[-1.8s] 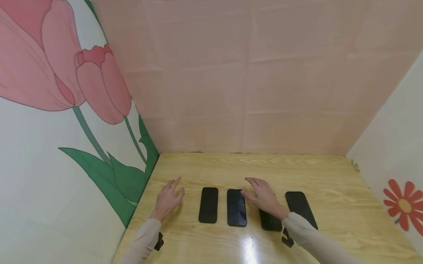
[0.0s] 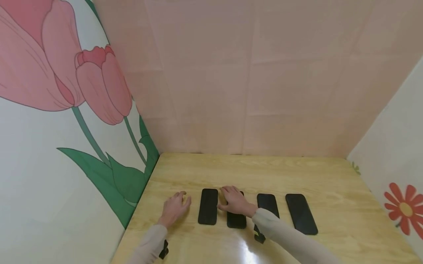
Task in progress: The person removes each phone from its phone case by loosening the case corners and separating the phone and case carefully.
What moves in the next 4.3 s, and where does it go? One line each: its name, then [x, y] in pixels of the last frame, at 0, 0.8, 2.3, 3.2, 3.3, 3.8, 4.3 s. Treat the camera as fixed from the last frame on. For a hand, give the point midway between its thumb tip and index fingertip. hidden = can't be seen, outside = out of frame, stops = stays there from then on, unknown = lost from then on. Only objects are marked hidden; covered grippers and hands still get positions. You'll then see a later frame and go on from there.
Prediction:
left hand: [196, 196] [201, 201] [210, 205] [210, 203] [210, 203] [210, 202] [212, 200]
right hand: [227, 197] [223, 198] [220, 196] [218, 192] [218, 192] [221, 194] [224, 191]

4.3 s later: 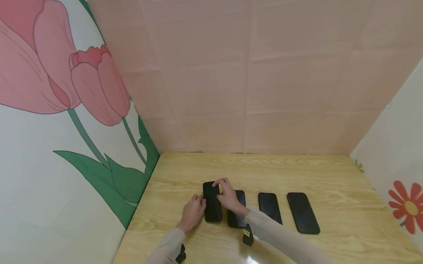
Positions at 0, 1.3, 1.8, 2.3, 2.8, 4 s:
black smartphone: [212, 201] [212, 196] [213, 193] [212, 193] [214, 192] [218, 190]
black phone case: [212, 201] [212, 196] [213, 193] [212, 193] [214, 192] [218, 190]
left hand: [212, 200] [215, 189] [215, 187] [214, 188] [217, 187] [221, 186]
right hand: [224, 191] [226, 183] [227, 181] [225, 180] [227, 174] [234, 175]

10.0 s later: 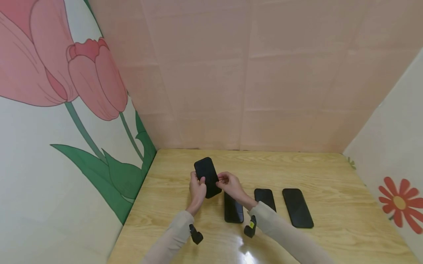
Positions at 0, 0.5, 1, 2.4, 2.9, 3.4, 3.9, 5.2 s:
black smartphone: [208, 177] [209, 176] [210, 176] [212, 182] [213, 182] [216, 181] [220, 180] [227, 169]
black phone case: [208, 177] [209, 176] [210, 176] [211, 183] [209, 185] [208, 185] stops
right hand: [225, 180] [224, 178] [223, 179] [225, 183] [227, 183] [230, 181] [232, 182] [241, 171]

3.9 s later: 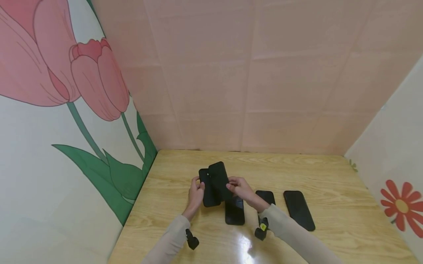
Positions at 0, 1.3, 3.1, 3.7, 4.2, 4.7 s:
black smartphone: [221, 182] [228, 171] [233, 170] [234, 173] [233, 173] [232, 177]
black phone case: [209, 188] [208, 189] [208, 193] [208, 195] [208, 195] [205, 199]
left hand: [210, 180] [208, 181] [208, 184] [208, 186] [208, 186] [206, 189]
right hand: [233, 183] [242, 172] [246, 172] [247, 174] [248, 176] [246, 179]

